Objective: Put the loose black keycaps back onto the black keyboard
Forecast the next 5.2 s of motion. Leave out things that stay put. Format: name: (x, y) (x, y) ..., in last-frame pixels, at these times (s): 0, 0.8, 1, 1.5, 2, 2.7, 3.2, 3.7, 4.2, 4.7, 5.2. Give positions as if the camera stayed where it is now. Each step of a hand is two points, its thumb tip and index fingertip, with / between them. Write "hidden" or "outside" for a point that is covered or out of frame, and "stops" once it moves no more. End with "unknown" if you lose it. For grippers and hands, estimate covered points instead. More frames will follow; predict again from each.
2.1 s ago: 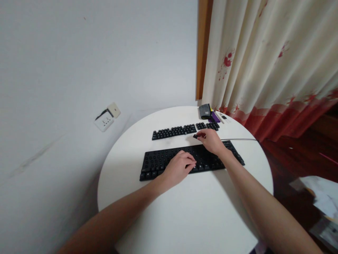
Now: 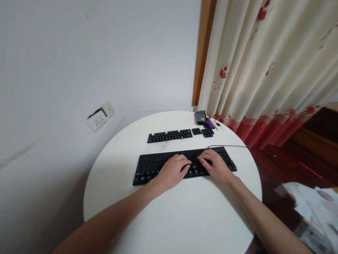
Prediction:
left hand: (190, 166)/(193, 166) (185, 162)/(187, 166) (185, 161)/(187, 166) (187, 163)/(188, 168) (183, 161)/(189, 160) (195, 172)/(195, 172) (194, 173)/(194, 171) (198, 149)/(200, 147) (207, 136)/(208, 134) (207, 135)/(207, 135) (206, 138)/(207, 139)
right hand: (201, 160)/(197, 162) (187, 141)/(182, 136) (187, 139)/(182, 135) (188, 140)/(182, 135) (196, 137)/(191, 132) (198, 173)/(196, 169) (200, 175)/(195, 169) (219, 144)/(215, 140) (214, 136)/(208, 133) (214, 136)/(209, 135) (211, 138)/(208, 140)

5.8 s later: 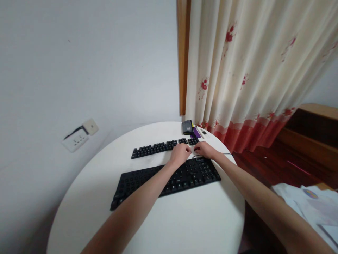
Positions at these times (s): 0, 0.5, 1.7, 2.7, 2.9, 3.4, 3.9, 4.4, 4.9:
black keycap: (189, 150) (202, 171) hidden hidden hidden hidden hidden hidden hidden
black keycap: (196, 149) (207, 166) (208, 175) hidden hidden hidden hidden hidden hidden
black keycap: hidden (197, 145) (197, 145) (197, 145) (198, 147) (199, 147) (211, 170) stops
left hand: (190, 152)/(192, 152) (204, 173)/(207, 173) (210, 180)/(208, 179) (213, 187)/(209, 175) stops
right hand: (196, 151)/(194, 152) (209, 166)/(205, 167) (212, 178)/(206, 175) (201, 146)/(197, 144) (200, 147)/(198, 145) (200, 147)/(199, 147) (213, 171)/(210, 171) stops

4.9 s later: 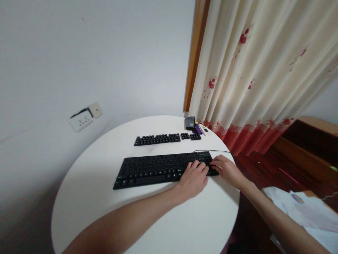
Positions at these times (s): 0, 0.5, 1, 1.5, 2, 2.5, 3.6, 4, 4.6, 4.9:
left hand: (209, 178)/(209, 170) (209, 178)/(209, 169) (210, 179)/(209, 170) (210, 178)/(209, 172) (177, 157)/(179, 153) (118, 174)/(119, 167) (133, 180)/(137, 170) (128, 142)/(132, 140) (137, 150)/(139, 144) (135, 149)/(138, 147)
right hand: (213, 165)/(209, 166) (212, 168)/(208, 166) (215, 170)/(213, 160) (214, 171)/(211, 166) (215, 174)/(214, 162) (210, 174)/(210, 166) (215, 165)/(217, 157) (218, 165)/(219, 159) (152, 150)/(150, 145) (141, 148)/(141, 145)

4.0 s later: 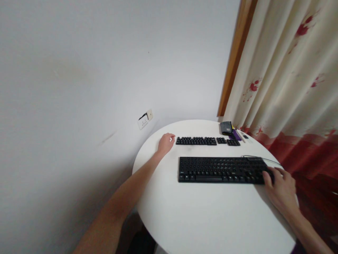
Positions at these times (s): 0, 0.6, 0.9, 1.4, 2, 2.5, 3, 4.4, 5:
black keycap: (177, 143) (177, 143) (177, 144) (177, 150) (181, 154) (185, 166) stops
black keycap: (180, 143) (180, 143) (180, 144) (181, 149) (191, 155) (191, 163) (189, 166) stops
left hand: (174, 138)/(176, 138) (179, 146)/(180, 142) (178, 145)/(179, 144) (175, 150)/(177, 150) (180, 154)/(182, 151) (183, 168)/(187, 167) (184, 170)/(187, 168) (185, 168)/(184, 168) (186, 168)/(184, 168)
right hand: (264, 174)/(266, 167) (194, 147)/(191, 142) (183, 145)/(182, 142) (183, 148)/(182, 149) (193, 155)/(192, 155) (192, 164)/(191, 163) (191, 167)/(189, 166) (189, 169)/(188, 171) (190, 170)/(190, 173)

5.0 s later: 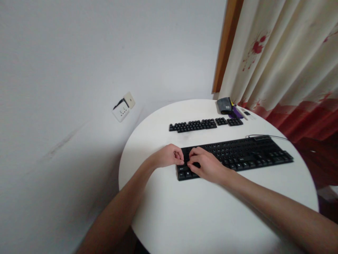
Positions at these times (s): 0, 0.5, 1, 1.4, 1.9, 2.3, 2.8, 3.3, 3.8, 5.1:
black keycap: hidden hidden hidden hidden hidden hidden (182, 132) (191, 142) (189, 142) (195, 156)
black keycap: hidden hidden hidden hidden hidden hidden hidden hidden (191, 143) (201, 145)
left hand: (185, 164)/(183, 163) (186, 162)/(181, 161) (185, 163)/(181, 161) (186, 157)/(182, 159) (179, 132)/(181, 131) (180, 132)/(182, 130) (183, 132)/(184, 133) (189, 142)/(193, 141) (187, 143)/(191, 141) (194, 157)/(198, 156)
right hand: (190, 165)/(190, 169) (197, 162)/(187, 165) (196, 162)/(187, 166) (196, 161)/(187, 165) (196, 161)/(187, 163) (195, 161)/(187, 163) (195, 161)/(187, 163) (202, 149)/(195, 149) (193, 145)/(192, 146) (202, 147)/(200, 145)

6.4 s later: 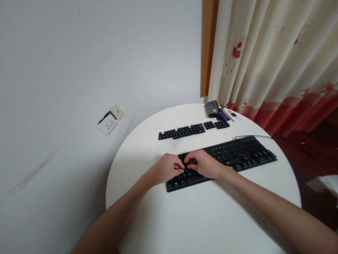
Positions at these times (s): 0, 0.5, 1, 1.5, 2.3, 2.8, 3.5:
black keycap: (186, 164) (186, 164) (185, 165) (186, 164) (184, 168) (184, 168) (184, 171)
right hand: (189, 167)/(185, 166) (190, 167)/(185, 166) (189, 167)/(184, 165) (188, 166)/(185, 165) (188, 169)/(183, 172) (188, 170)/(185, 174) (187, 173)/(188, 175)

